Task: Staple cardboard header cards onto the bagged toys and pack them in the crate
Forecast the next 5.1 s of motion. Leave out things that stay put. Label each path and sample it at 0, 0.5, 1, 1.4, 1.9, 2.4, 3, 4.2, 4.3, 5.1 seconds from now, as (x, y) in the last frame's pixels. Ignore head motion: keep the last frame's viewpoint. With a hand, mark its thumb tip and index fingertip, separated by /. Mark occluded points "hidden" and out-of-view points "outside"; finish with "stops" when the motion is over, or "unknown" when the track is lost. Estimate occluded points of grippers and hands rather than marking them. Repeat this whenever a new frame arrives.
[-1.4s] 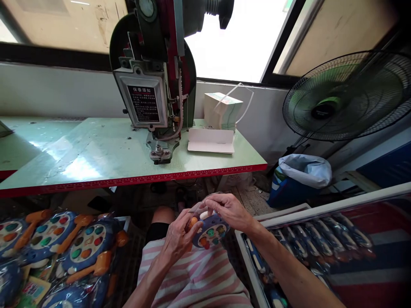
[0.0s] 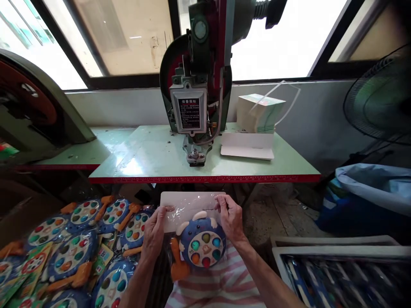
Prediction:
bagged blue toy with orange hammer: (202, 243) (196, 240) (196, 242) (195, 241) (195, 240) (196, 239) (196, 242) (197, 239) (197, 237) (214, 182)
printed cardboard header card, white inside: (191, 210) (182, 203) (182, 193) (183, 192) (182, 190) (183, 190) (184, 200) (186, 197) (186, 195) (211, 148)
left hand: (165, 209)/(172, 211) (156, 209)/(162, 209) (157, 206)/(145, 190) (155, 205)/(158, 201) (154, 202)/(157, 201) (156, 203)/(159, 203) (156, 206)/(158, 205) (160, 208)/(155, 209) (161, 205)/(155, 207) (189, 147)/(180, 148)
right hand: (221, 197)/(214, 201) (213, 192)/(209, 197) (212, 190)/(209, 197) (212, 191)/(212, 196) (213, 189)/(214, 194) (214, 189)/(216, 185) (216, 192)/(210, 193) (213, 192)/(217, 189) (215, 191)/(220, 187) (235, 147)/(240, 146)

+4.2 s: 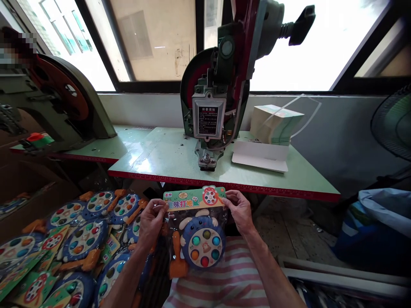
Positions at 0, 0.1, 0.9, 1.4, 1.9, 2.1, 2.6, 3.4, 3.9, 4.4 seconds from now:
bagged blue toy with orange hammer: (202, 242) (202, 240) (223, 188) (225, 187) (210, 184) (210, 184) (212, 184) (192, 186) (197, 210) (166, 206)
printed cardboard header card, white inside: (195, 198) (195, 197) (224, 153) (225, 152) (207, 149) (206, 149) (204, 151) (183, 154) (184, 171) (176, 169)
left hand: (169, 206)/(164, 206) (170, 203)/(164, 205) (202, 150)/(194, 151) (202, 150)/(194, 151) (184, 150)/(176, 152) (184, 151)/(176, 153) (193, 154)/(194, 159) (173, 158)/(173, 161) (173, 175)/(177, 183) (152, 238)/(160, 237)
right hand: (221, 198)/(225, 195) (224, 197)/(228, 194) (247, 155)/(252, 155) (247, 154)/(252, 154) (228, 149)/(232, 149) (228, 150)/(232, 149) (228, 148)/(233, 148) (209, 160)/(206, 167) (207, 171)/(208, 181) (183, 189)/(184, 193)

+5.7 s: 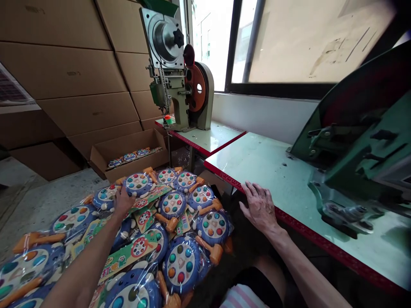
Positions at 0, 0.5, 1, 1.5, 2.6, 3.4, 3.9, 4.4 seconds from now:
left hand: (138, 193)/(130, 184) (139, 196)/(137, 186) (174, 207)/(176, 200) unknown
right hand: (243, 200)/(242, 184) (243, 199)/(241, 183) (244, 200)/(241, 184) (336, 251)/(327, 234) (290, 230)/(288, 208) (311, 236)/(305, 222) outside outside

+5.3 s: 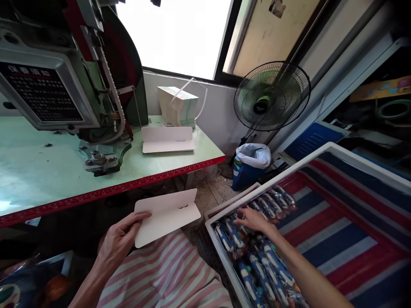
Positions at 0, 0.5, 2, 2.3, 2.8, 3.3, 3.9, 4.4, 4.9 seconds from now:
bagged blue toy with orange hammer: (236, 234) (237, 235) (165, 221) (164, 220) (164, 216) (150, 250) (140, 269) (107, 280) (102, 291)
printed cardboard header card, white inside: (167, 216) (173, 224) hidden hidden hidden (101, 250) (59, 277) (7, 306) hidden
left hand: (142, 222)/(149, 218) (147, 227)/(154, 224) (157, 237)/(156, 224) (154, 235)/(152, 220) (152, 235)/(149, 220) (145, 239)/(143, 224) (114, 245)/(128, 248) (42, 274)/(63, 273) unknown
right hand: (235, 222)/(237, 217) (234, 234)/(238, 235) (167, 233)/(167, 213) (168, 230)/(172, 228) (157, 230)/(157, 235) (144, 215)/(149, 226) (140, 231)/(142, 233) (159, 204)/(156, 201) (138, 208)/(130, 217)

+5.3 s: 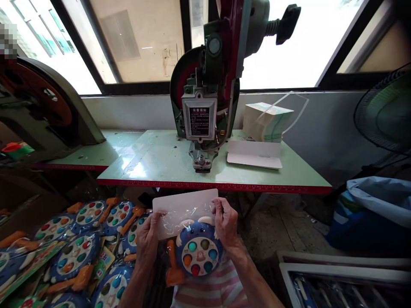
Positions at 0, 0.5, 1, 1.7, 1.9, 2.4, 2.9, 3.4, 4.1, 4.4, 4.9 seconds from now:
printed cardboard header card, white inside: (186, 211) (181, 209) (182, 199) (185, 195) (186, 194) (184, 194) (185, 206) (185, 205) stops
left hand: (157, 214)/(165, 216) (151, 215)/(159, 217) (153, 211)/(147, 193) (155, 209)/(159, 205) (155, 209)/(159, 204) (154, 209)/(157, 205) (152, 213)/(153, 202) (152, 215)/(159, 211) (160, 216)/(161, 209) (159, 216)/(161, 209) (159, 214)/(157, 211)
right hand: (217, 201)/(211, 204) (215, 198)/(210, 202) (214, 195)/(211, 201) (217, 195)/(217, 198) (217, 195)/(218, 198) (216, 194)/(218, 197) (216, 198)/(215, 195) (215, 200)/(213, 196) (214, 200)/(214, 198) (214, 201)/(214, 198) (217, 199)/(220, 196)

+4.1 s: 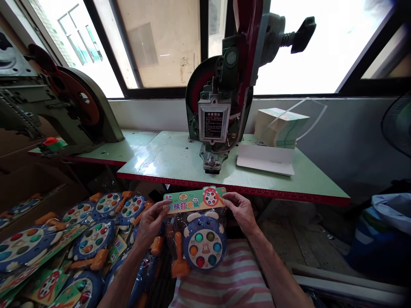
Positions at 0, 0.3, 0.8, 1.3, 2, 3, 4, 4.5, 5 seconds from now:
bagged blue toy with orange hammer: (204, 243) (203, 242) (205, 242) (226, 197) (231, 190) (214, 187) (196, 188) (205, 202) (203, 251)
printed cardboard header card, white inside: (195, 199) (194, 200) (196, 199) (224, 167) (228, 157) (210, 155) (190, 156) (194, 167) (189, 201)
left hand: (171, 208)/(172, 203) (171, 208)/(172, 202) (171, 206)/(169, 204) (200, 166)/(193, 169) (207, 153)/(200, 153) (190, 153)/(182, 155) (180, 158)/(180, 162) (182, 171)/(183, 177) (169, 220)/(174, 224)
right hand: (223, 199)/(222, 197) (222, 200)/(222, 198) (226, 198)/(228, 196) (251, 170)/(255, 170) (250, 158)/(257, 158) (232, 155)/(237, 155) (213, 163)/(212, 170) (213, 169)/(213, 177) (204, 197)/(212, 210)

